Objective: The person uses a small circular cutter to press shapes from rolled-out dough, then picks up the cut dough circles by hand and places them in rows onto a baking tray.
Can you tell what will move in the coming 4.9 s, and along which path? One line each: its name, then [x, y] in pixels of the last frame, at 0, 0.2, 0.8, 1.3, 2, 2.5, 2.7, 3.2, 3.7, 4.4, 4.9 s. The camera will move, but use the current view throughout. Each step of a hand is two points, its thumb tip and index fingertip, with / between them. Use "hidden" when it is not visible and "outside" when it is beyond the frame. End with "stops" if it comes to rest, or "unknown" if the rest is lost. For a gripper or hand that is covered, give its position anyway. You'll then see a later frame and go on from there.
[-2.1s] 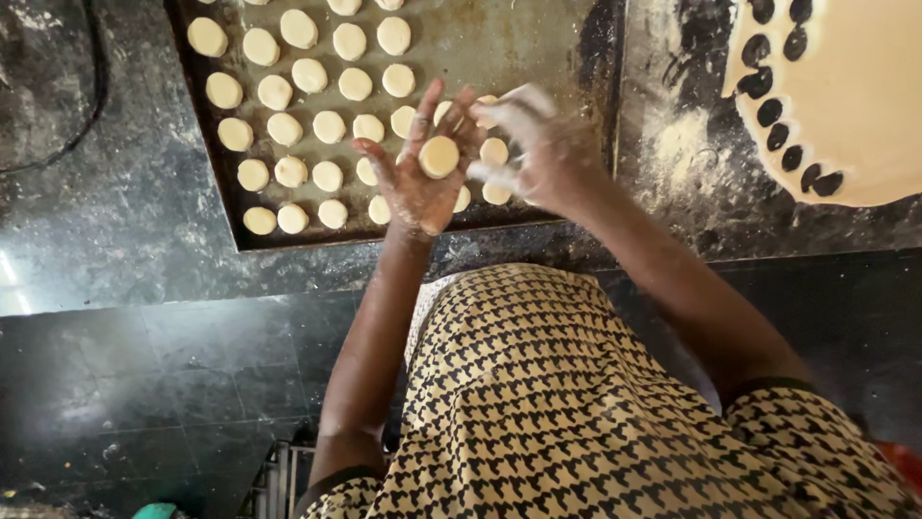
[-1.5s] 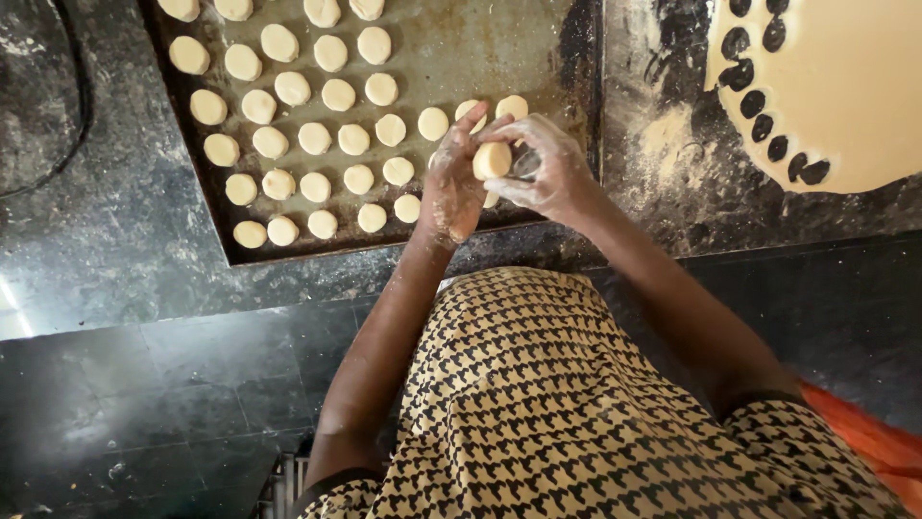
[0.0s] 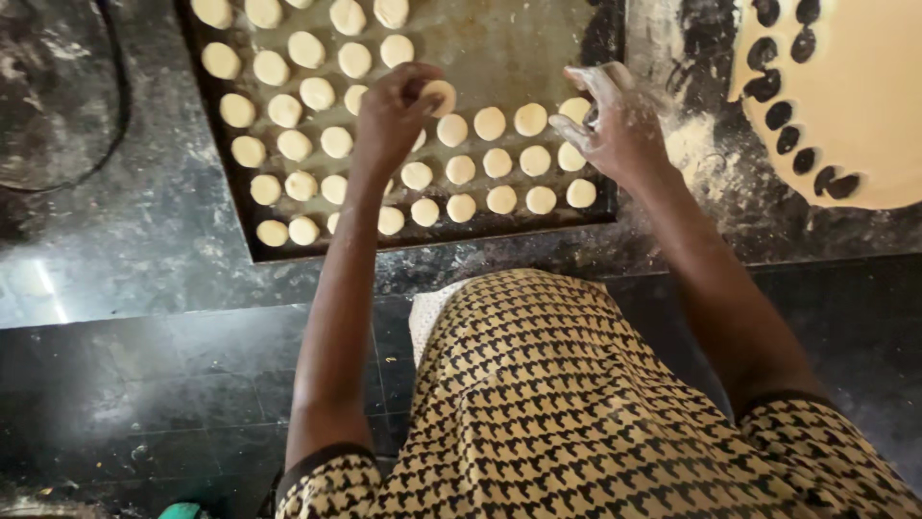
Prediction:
small metal circular cutter: hidden hidden hidden [695, 136] [721, 121] [743, 108] [752, 102] [770, 31] outside [696, 149] [877, 210]
pale dough circle: [438, 98] [474, 101] [453, 92] [393, 83] stops
left hand: [437, 97]/[435, 76] [465, 91]/[461, 72] [471, 104]/[462, 72] [592, 146]/[576, 130] [749, 83]/[787, 41] [751, 63]/[762, 15] [636, 117]/[646, 90] [548, 193]/[539, 159] [553, 140]/[549, 108] [664, 110]/[667, 63] [710, 136]/[726, 107]
right hand: [553, 125]/[573, 68] [570, 135]/[591, 73] [551, 138]/[562, 105] [750, 124]/[725, 111] [567, 192]/[573, 165] [679, 189]/[699, 161] [735, 127]/[747, 88] outside outside [673, 162]/[690, 133] [852, 225]/[893, 207]

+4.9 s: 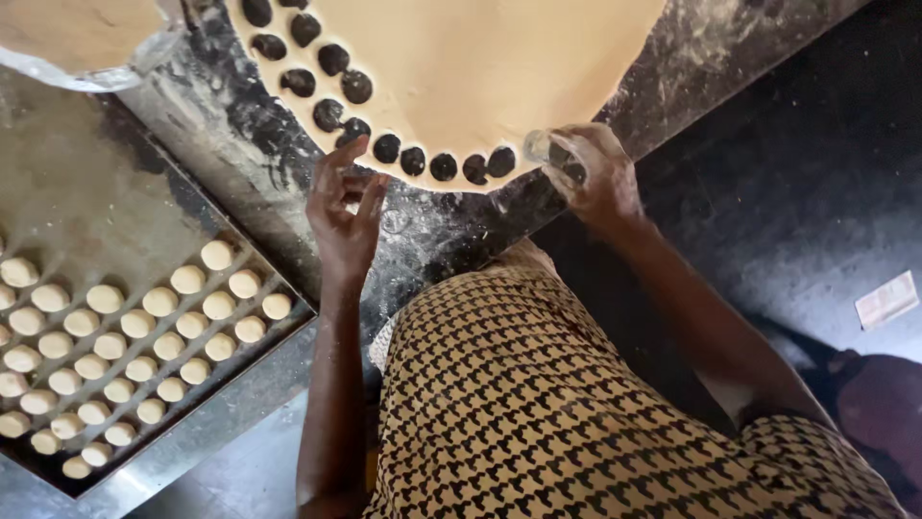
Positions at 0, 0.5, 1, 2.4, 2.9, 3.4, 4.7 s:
small metal circular cutter: [545, 147] [541, 143] [578, 124] [386, 101] [379, 183] [424, 121] [445, 125]
pale dough circle: hidden hidden [553, 129] [329, 247] hidden hidden hidden
left hand: [384, 178]/[370, 156] [410, 172]/[396, 146] [469, 141]/[479, 128] [290, 224]/[312, 210] [351, 155]/[374, 153] [311, 188]/[327, 191] [305, 167]/[343, 170]
right hand: [540, 166]/[551, 139] [533, 160]/[531, 130] [599, 131]/[599, 99] [386, 116]/[379, 93] [396, 192]/[392, 156] [435, 144]/[427, 103] [442, 133]/[448, 117]

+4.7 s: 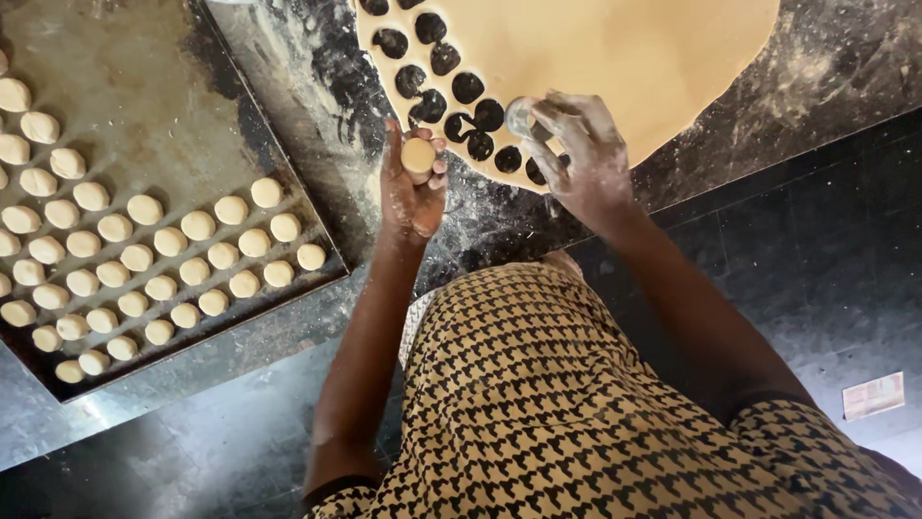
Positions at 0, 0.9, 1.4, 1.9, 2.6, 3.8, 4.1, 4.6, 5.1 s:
small metal circular cutter: [527, 117] [540, 144] [588, 136] [586, 112] [621, 106] hidden hidden hidden [407, 204]
pale dough circle: [418, 154] [480, 160] hidden hidden hidden hidden hidden hidden hidden
pale dough circle: hidden hidden [492, 160] [449, 146] [491, 153] [448, 164] [445, 168] [408, 187] [315, 247]
pale dough circle: hidden hidden hidden hidden [547, 132] hidden hidden [540, 153] [368, 179]
left hand: [386, 126]/[419, 138] [463, 130]/[489, 135] [469, 133]/[497, 139] [424, 136]/[445, 120] [489, 144]/[498, 125] [445, 154]/[448, 132] [441, 160]/[444, 139] [401, 179]/[407, 161] [319, 251]/[307, 221]
right hand: [522, 124]/[534, 109] [547, 157]/[564, 126] [599, 161]/[627, 129] [587, 123]/[600, 105] [630, 119]/[655, 74] [528, 155]/[542, 132] [557, 157]/[533, 148] [544, 165]/[539, 144] [375, 193]/[368, 176]

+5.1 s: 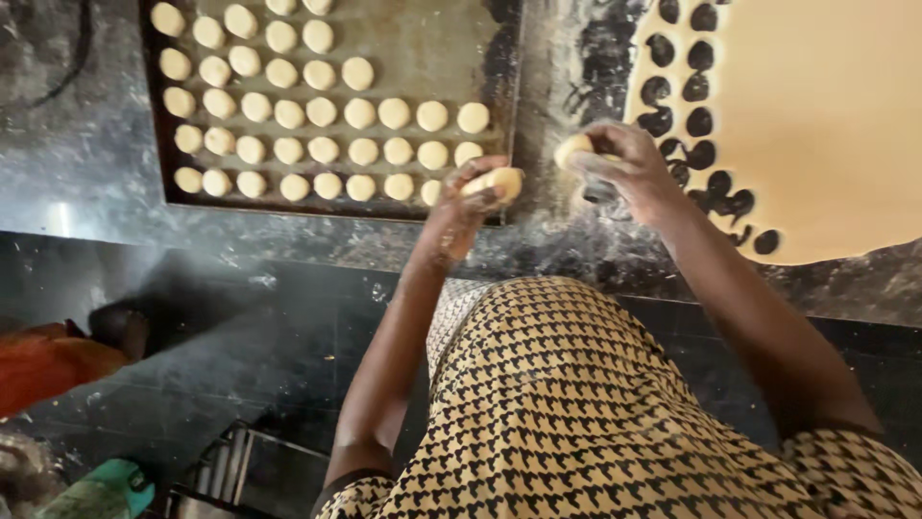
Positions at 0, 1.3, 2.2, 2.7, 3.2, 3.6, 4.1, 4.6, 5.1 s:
pale dough circle: hidden hidden hidden hidden hidden [407, 152] [357, 150] stops
pale dough circle: hidden hidden [342, 105] [350, 123] [417, 142] [504, 100] [511, 86] [515, 85] [523, 87]
pale dough circle: [501, 183] [372, 135] [478, 93] [480, 99] [485, 92] stops
pale dough circle: [573, 150] [410, 99] stops
left hand: [504, 189]/[503, 158] [339, 121]/[341, 99] [352, 92]/[349, 74] [358, 109]/[353, 93] [401, 109]/[421, 105] [402, 115]/[422, 111] [342, 114]/[360, 104] stops
right hand: [578, 165]/[574, 147] [426, 93]/[423, 48] [471, 94]/[476, 64] [469, 110]/[470, 64] [427, 164]/[430, 121] [494, 124]/[502, 85] [504, 100]/[514, 63] [491, 105]/[503, 56] [465, 106]/[479, 55]

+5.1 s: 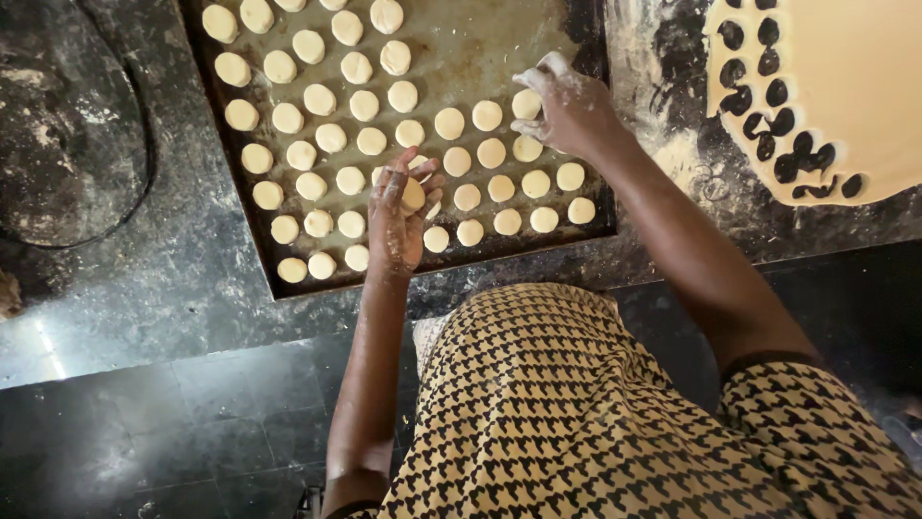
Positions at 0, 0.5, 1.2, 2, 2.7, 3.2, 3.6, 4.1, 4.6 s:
small metal circular cutter: hidden hidden hidden hidden [631, 117] [745, 167] [764, 179] outside outside
pale dough circle: hidden hidden [438, 94] [450, 84] [457, 88] stops
pale dough circle: [412, 195] [446, 200] [497, 76] [482, 77] [492, 82] stops
left hand: [399, 168]/[411, 151] [459, 185]/[439, 146] [441, 108]/[444, 76] [455, 98]/[445, 60] [511, 160]/[497, 134] [569, 174]/[568, 148] [674, 201]/[685, 176] [874, 193]/[893, 170] outside
right hand: [516, 130]/[524, 77] [461, 209]/[456, 182] [502, 81]/[504, 66] [484, 94]/[481, 49] [665, 77]/[630, 79] [734, 178]/[770, 158] [735, 198]/[779, 173] [920, 211]/outside outside

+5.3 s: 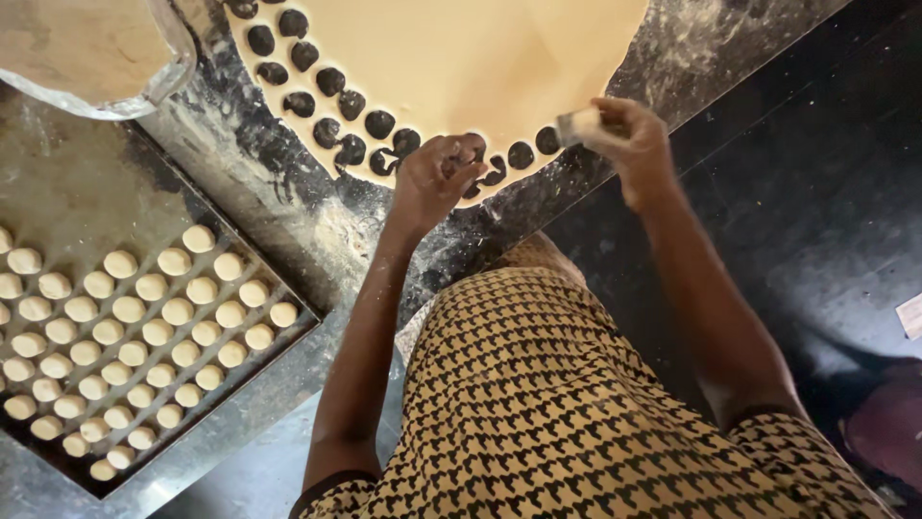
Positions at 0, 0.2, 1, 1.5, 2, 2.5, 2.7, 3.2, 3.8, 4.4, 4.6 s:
small metal circular cutter: [581, 127] [607, 107] [545, 134] [503, 137] [544, 101] [518, 139] [503, 153] [493, 168] [548, 127] [558, 133] [575, 146]
pale dough circle: hidden [578, 108] [407, 169] [394, 174] [430, 180] [429, 185] hidden hidden hidden hidden hidden
pale dough circle: hidden hidden hidden hidden [477, 148] [477, 148] [477, 148] [477, 148] [482, 143] [494, 139] [494, 136]
left hand: [481, 165]/[476, 144] [479, 134]/[484, 124] [371, 124]/[392, 141] [371, 141]/[383, 143] [410, 141]/[426, 158] [416, 149]/[431, 152] [466, 178]/[464, 169] [485, 187]/[465, 182] [472, 142]/[480, 131] [487, 160]/[479, 137] [486, 152]/[481, 135]
right hand: [577, 135]/[589, 106] [616, 120]/[625, 86] [547, 153]/[561, 112] [506, 153]/[493, 130] [562, 109]/[558, 67] [532, 152]/[530, 107] [517, 172]/[517, 119] [503, 190]/[508, 135] [555, 149]/[568, 95] [578, 138]/[574, 103] [599, 121]/[575, 119]

